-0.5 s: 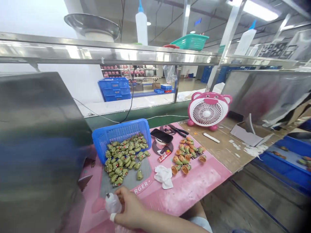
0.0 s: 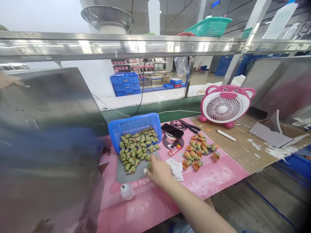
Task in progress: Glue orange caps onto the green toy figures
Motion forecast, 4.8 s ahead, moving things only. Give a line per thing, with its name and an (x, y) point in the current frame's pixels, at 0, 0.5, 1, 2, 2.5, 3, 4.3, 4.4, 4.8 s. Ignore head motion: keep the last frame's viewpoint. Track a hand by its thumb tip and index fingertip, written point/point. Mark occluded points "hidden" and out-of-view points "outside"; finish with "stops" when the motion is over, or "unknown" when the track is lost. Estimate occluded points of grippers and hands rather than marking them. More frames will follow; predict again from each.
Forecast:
green toy figure: (150, 167) (160, 181) outside outside outside outside outside outside outside
right hand: (146, 172)/(148, 162) (160, 178)/(160, 175) outside outside outside outside outside outside outside

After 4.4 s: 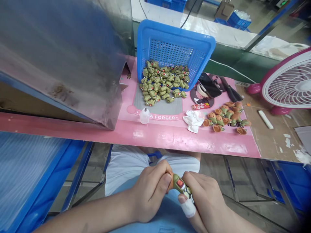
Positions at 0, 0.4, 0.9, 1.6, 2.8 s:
orange toy cap: (170, 181) (171, 182) (172, 189) (173, 168) (174, 166)
green toy figure: (182, 186) (181, 187) (184, 201) (185, 170) (186, 175)
left hand: (171, 175)/(172, 186) (172, 174)/(171, 188) (175, 193)/(175, 200) (168, 181)/(175, 165) (179, 176)/(180, 166)
right hand: (181, 196)/(184, 200) (181, 198)/(183, 203) (184, 219)/(184, 211) (187, 175)/(189, 191) (185, 181)/(185, 177)

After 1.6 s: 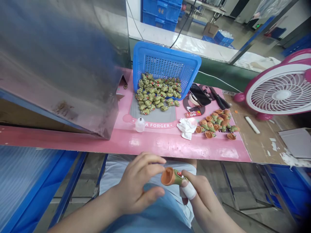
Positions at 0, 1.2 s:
left hand: (162, 189)/(168, 172) (173, 183)/(174, 173)
right hand: (180, 181)/(184, 199) (179, 188)/(179, 184)

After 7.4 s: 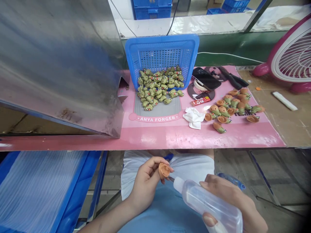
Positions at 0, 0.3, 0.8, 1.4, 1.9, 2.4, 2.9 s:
right hand: (207, 209)/(206, 189) (206, 207)/(205, 188) (209, 204)/(207, 188) (209, 201)/(210, 186) (208, 201)/(210, 183) (208, 205)/(211, 185) (204, 206)/(203, 186)

